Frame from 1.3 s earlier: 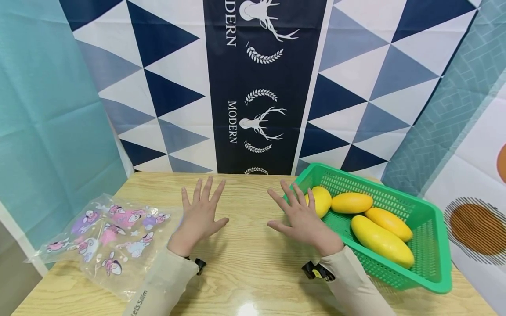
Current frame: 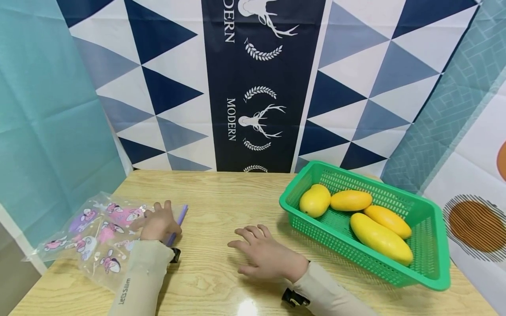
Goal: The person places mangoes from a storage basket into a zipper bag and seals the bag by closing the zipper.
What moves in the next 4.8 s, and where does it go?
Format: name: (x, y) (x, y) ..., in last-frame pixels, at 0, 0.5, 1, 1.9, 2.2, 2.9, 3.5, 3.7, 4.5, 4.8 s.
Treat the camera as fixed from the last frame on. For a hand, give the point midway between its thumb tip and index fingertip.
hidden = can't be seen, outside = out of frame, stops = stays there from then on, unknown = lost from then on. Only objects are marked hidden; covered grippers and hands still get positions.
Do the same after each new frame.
clear printed zipper bag with purple seal: (115, 239) (116, 232) (164, 209) (224, 218) (224, 218) (230, 220) (236, 209) (237, 206) (233, 211) (238, 212)
left hand: (182, 216) (176, 209) (198, 190) (239, 202) (241, 204) (239, 201) (233, 195) (231, 195) (221, 188) (232, 191)
right hand: (242, 256) (251, 237) (267, 216) (251, 241) (255, 241) (271, 221) (281, 210) (285, 208) (297, 209) (294, 210)

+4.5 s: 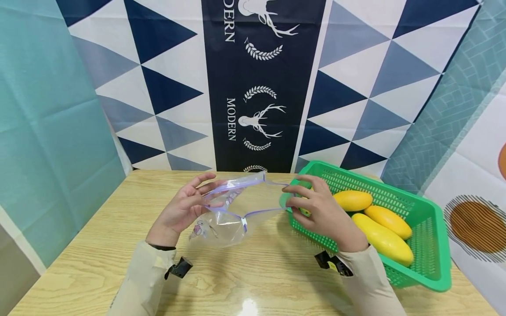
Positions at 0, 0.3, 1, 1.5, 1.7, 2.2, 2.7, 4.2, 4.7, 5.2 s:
clear printed zipper bag with purple seal: (232, 211) (237, 212) (237, 212) (236, 211) (237, 211) (240, 213) (240, 213) (241, 215) stops
left hand: (221, 188) (232, 192) (232, 190) (231, 188) (232, 188) (234, 189) (234, 189) (235, 192) stops
right hand: (297, 209) (294, 211) (291, 212) (295, 207) (301, 203) (316, 190) (331, 178) (343, 177) (339, 187) (336, 194)

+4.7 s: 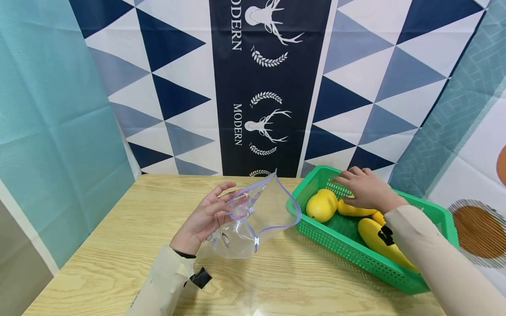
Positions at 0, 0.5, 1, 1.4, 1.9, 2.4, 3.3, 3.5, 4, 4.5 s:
right hand: (345, 191) (341, 198) (340, 199) (338, 197) (334, 198) (334, 200) (341, 204) (342, 204) (340, 201) (340, 199)

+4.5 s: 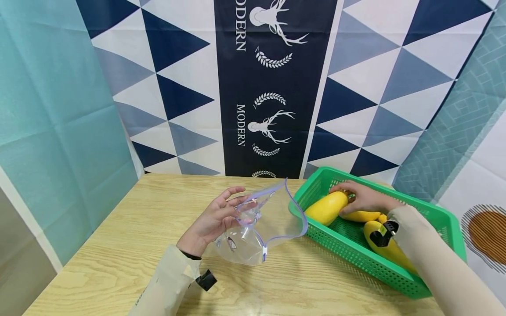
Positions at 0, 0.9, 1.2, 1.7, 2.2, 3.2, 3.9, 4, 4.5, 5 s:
large yellow mango: (327, 208) (327, 208) (329, 207) (332, 195) (334, 184) (339, 171) (336, 175) (334, 176) (326, 184) (325, 190)
right hand: (343, 202) (342, 203) (344, 203) (352, 191) (358, 182) (367, 173) (367, 178) (366, 180) (360, 187) (359, 193)

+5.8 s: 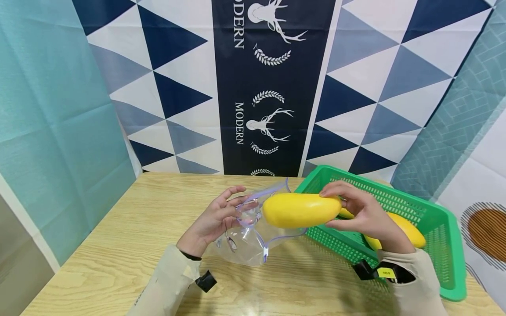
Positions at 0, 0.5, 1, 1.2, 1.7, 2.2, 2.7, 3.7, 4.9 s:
large yellow mango: (301, 211) (297, 211) (293, 214) (287, 219) (281, 218) (274, 221) (245, 238) stops
right hand: (333, 210) (324, 210) (316, 211) (309, 213) (296, 214) (290, 217) (295, 216) (314, 205) (340, 193)

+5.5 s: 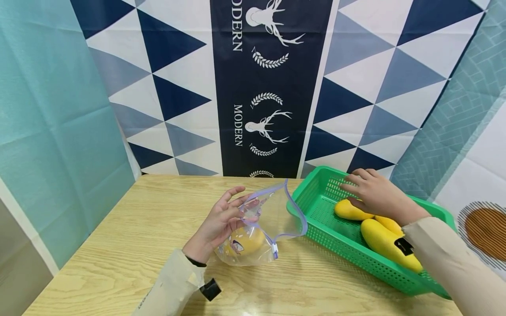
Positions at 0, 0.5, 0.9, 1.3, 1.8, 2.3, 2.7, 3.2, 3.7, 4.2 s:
small orange-yellow mango: (354, 210) (354, 210) (354, 210) (354, 210) (354, 208) (351, 207) (349, 209) (345, 206) (339, 200) (330, 196)
right hand: (351, 193) (362, 199) (368, 202) (372, 208) (371, 210) (368, 209) (367, 210) (360, 208) (356, 205) (350, 204)

